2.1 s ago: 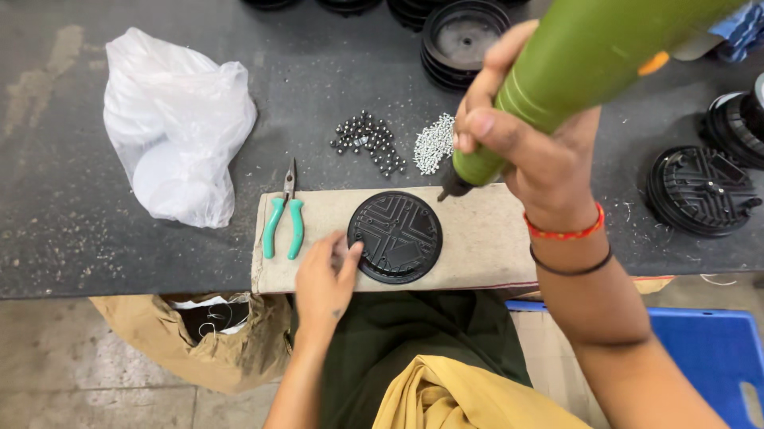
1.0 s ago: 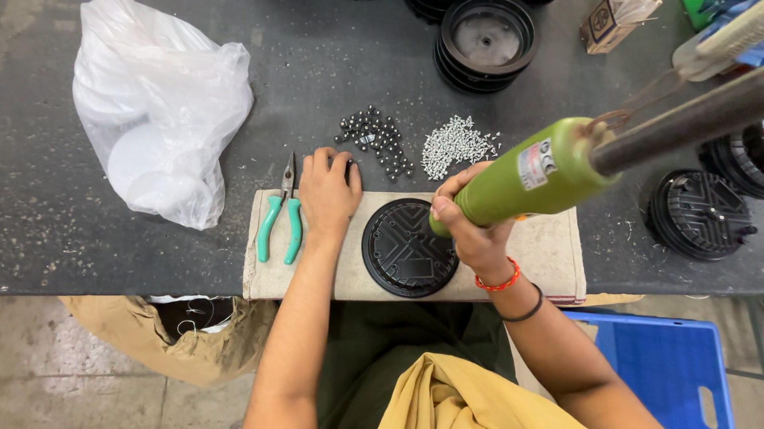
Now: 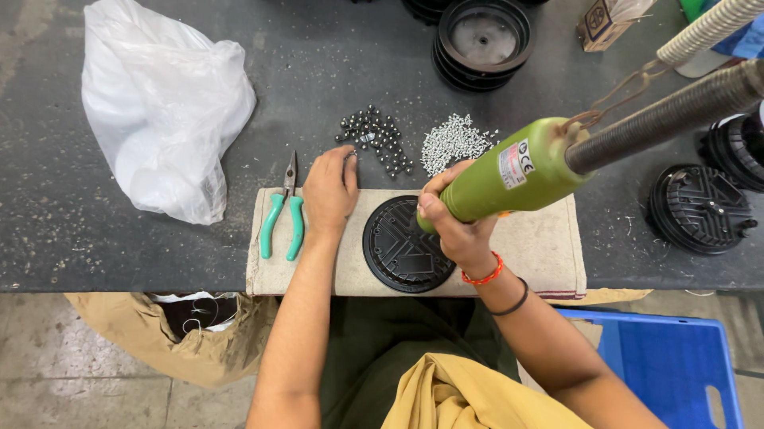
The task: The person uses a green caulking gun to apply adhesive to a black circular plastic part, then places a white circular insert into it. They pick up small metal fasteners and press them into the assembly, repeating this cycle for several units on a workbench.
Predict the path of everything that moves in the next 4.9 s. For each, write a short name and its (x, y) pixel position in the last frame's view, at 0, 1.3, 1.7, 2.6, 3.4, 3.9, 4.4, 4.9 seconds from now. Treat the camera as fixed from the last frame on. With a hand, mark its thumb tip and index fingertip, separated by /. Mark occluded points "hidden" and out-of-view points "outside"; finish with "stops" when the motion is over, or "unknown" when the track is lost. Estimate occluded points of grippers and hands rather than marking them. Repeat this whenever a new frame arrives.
green electric screwdriver: (507, 176) (534, 148) (527, 153) (572, 145) (560, 145) (553, 135) (563, 105) (619, 91)
black round plastic housing: (409, 244) (409, 244) (409, 244) (406, 250) (422, 234) (425, 234) (425, 243) (410, 237)
left hand: (353, 158)/(350, 148) (406, 232)/(410, 224) (408, 233)/(411, 225) (397, 298)/(385, 222) (441, 274)/(393, 205) (444, 284)/(395, 208) (429, 304)/(402, 226) (372, 215)/(366, 212)
right hand: (426, 196)/(447, 178) (447, 177)/(468, 162) (441, 182)/(457, 171) (472, 175)/(495, 154) (465, 170)/(487, 151) (458, 168)/(480, 150) (465, 150)/(486, 129) (560, 174)/(556, 151)

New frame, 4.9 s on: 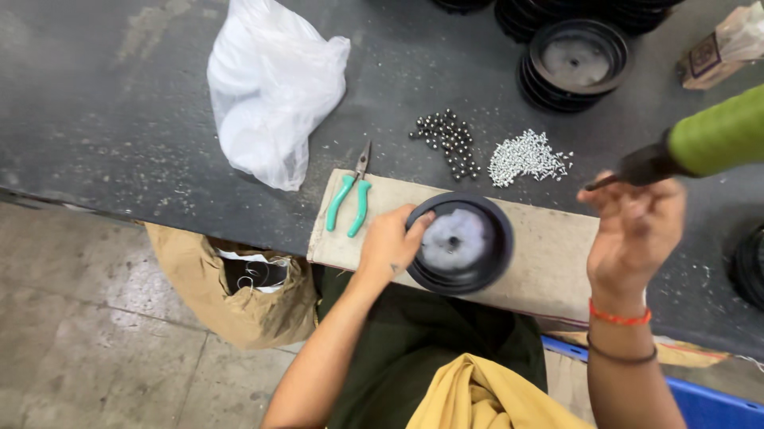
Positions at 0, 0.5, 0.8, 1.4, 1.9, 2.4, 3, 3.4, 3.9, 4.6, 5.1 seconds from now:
black round plastic housing: (458, 243) (442, 224) (442, 224) (442, 224) (442, 224) (445, 225) (496, 284) (487, 283) (472, 288) (470, 284) (471, 278)
white round disc insert: hidden hidden hidden (327, 161) (455, 262) (465, 248) (513, 298) (496, 300) (476, 307) (470, 299) hidden
left hand: (426, 215)/(420, 211) (233, 131)/(216, 119) (278, 119)/(240, 94) (314, 189)/(312, 170) (440, 290)/(452, 271) (417, 209)/(411, 189) (497, 330)/(502, 270) (488, 333)/(489, 273) (442, 307)/(476, 263) (432, 296)/(479, 252) (447, 293)/(471, 249)
right hand: (634, 207)/(633, 183) (560, 246)/(566, 239) (555, 248)/(562, 241) (555, 254)/(557, 248) (491, 283)/(500, 250) (508, 255)/(504, 240) (510, 295)/(541, 272) (501, 296)/(531, 277) (493, 294)/(509, 256) (484, 300)/(499, 270) (488, 292)/(496, 265)

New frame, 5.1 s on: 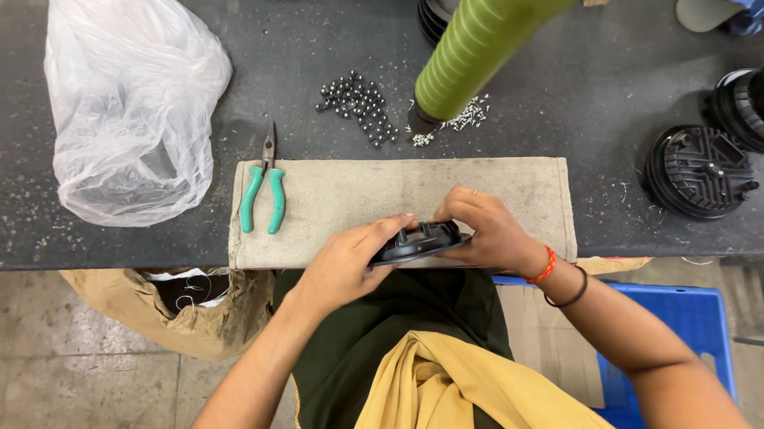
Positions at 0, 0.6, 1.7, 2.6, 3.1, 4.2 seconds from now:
black round plastic housing: (418, 242) (419, 258) (416, 248) (420, 248) (407, 246) (406, 246)
left hand: (397, 263)/(408, 215) (415, 280)/(414, 237) (416, 271)/(399, 238) (419, 270)/(405, 238) (421, 264)/(407, 229) (420, 264)/(409, 229)
right hand: (437, 251)/(439, 224) (429, 256)/(433, 233) (484, 142)/(481, 141) (457, 175)/(455, 168) (439, 252)/(430, 243) (453, 250)/(435, 248)

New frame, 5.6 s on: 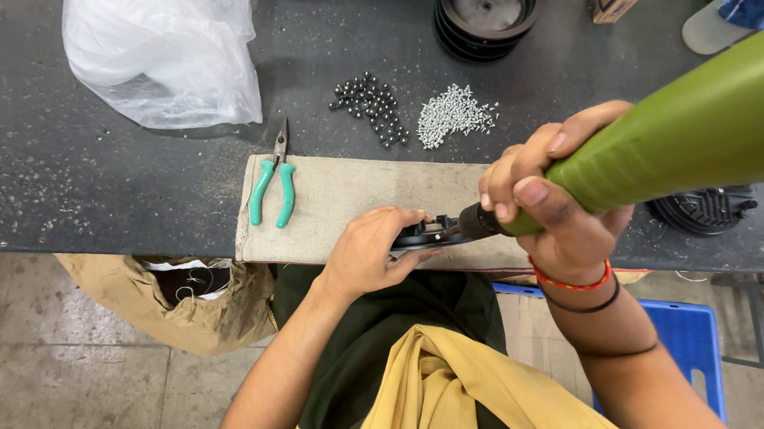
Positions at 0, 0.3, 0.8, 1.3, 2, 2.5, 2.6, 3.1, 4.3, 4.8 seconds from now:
green electric screwdriver: (668, 137) (664, 137) (660, 130) (647, 133) (671, 82) (574, 7) stops
black round plastic housing: (430, 235) (430, 233) (432, 232) (432, 230) (403, 217) (398, 229) (406, 236) (413, 259) (417, 244) (417, 243)
white round disc insert: hidden hidden hidden hidden (417, 228) (399, 248) (405, 253) hidden hidden hidden
left hand: (424, 251)/(420, 216) (429, 251)/(421, 215) (429, 249)/(423, 214) (435, 248)/(427, 212) (401, 229)/(376, 198) (382, 245)/(367, 209) (394, 256)/(382, 217) (414, 280)/(407, 243) (415, 264)/(407, 226) (417, 264)/(409, 226)
right hand: (531, 179)/(566, 144) (525, 182)/(560, 144) (517, 185)/(555, 145) (508, 188)/(546, 148) (506, 197)/(520, 133) (425, 253)/(435, 227) (429, 254)/(435, 228) (429, 268)/(432, 244) (456, 140)/(457, 136) (463, 148)/(465, 142)

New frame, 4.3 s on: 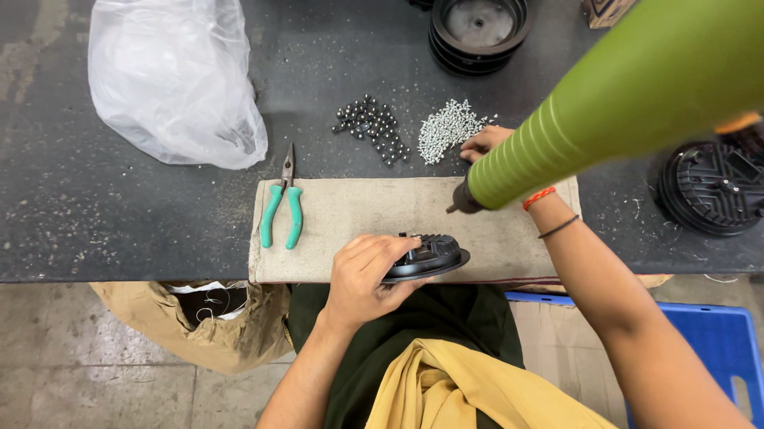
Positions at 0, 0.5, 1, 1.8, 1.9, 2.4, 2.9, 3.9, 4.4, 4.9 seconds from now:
green electric screwdriver: (633, 89) (633, 89) (633, 89) (633, 89) (633, 89) (633, 89) (633, 89) (676, 155) (668, 147) (618, 73)
black round plastic housing: (424, 257) (420, 259) (394, 259) (390, 268) (390, 268) (389, 265) (397, 269) (383, 273) (380, 240) (413, 242)
left hand: (423, 278)/(413, 241) (425, 277)/(415, 240) (427, 267)/(415, 232) (433, 274)/(422, 237) (433, 274)/(422, 237) (430, 268)/(421, 233) (431, 265)/(422, 228) (434, 261)/(421, 221) (436, 256)/(424, 218) (403, 256)/(387, 221)
right hand: (461, 151)/(463, 147) (469, 159)/(471, 152) (441, 261)/(432, 254) (454, 265)/(436, 262) (451, 266)/(438, 261) (455, 261)/(439, 258) (528, 83)/(554, 59) (524, 196)/(549, 176) (491, 203)/(524, 180) (456, 221)/(477, 153)

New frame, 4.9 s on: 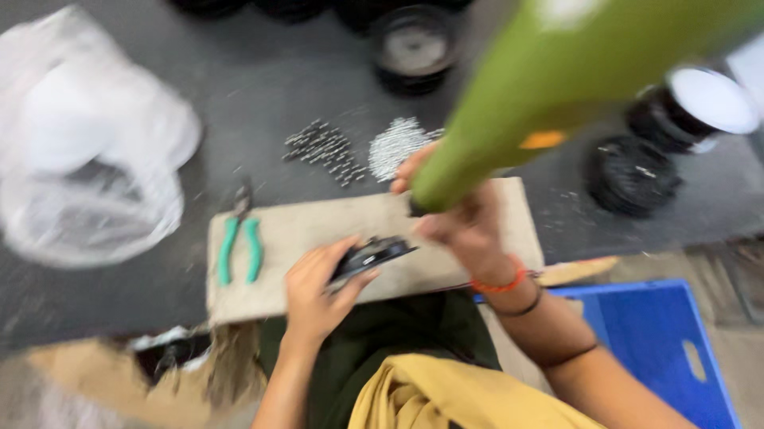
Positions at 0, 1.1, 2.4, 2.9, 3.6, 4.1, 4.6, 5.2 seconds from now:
green electric screwdriver: (537, 83) (470, 43) (470, 43) (470, 43) (470, 43) (470, 43) (470, 43) (502, 107)
black round plastic housing: (370, 257) (717, 93) (706, 108) stops
black round plastic housing: (414, 43) (414, 43) (414, 43) (414, 43) (414, 43) (409, 43) (331, 150) (370, 247)
left hand: (372, 274)/(351, 241) (369, 277)/(363, 262) (194, 99)/(183, 68) (162, 141)/(150, 106) (370, 90)/(382, 58) (400, 60)/(401, 61) (324, 95)/(330, 105) (361, 224)/(354, 207)
right hand: (416, 232)/(426, 166) (643, 124)/(691, 92) (436, 199)/(436, 194) (445, 196)/(447, 192) (443, 198)/(446, 194) (436, 202)/(439, 197) (491, 125)/(473, 108) (414, 165)/(428, 145)

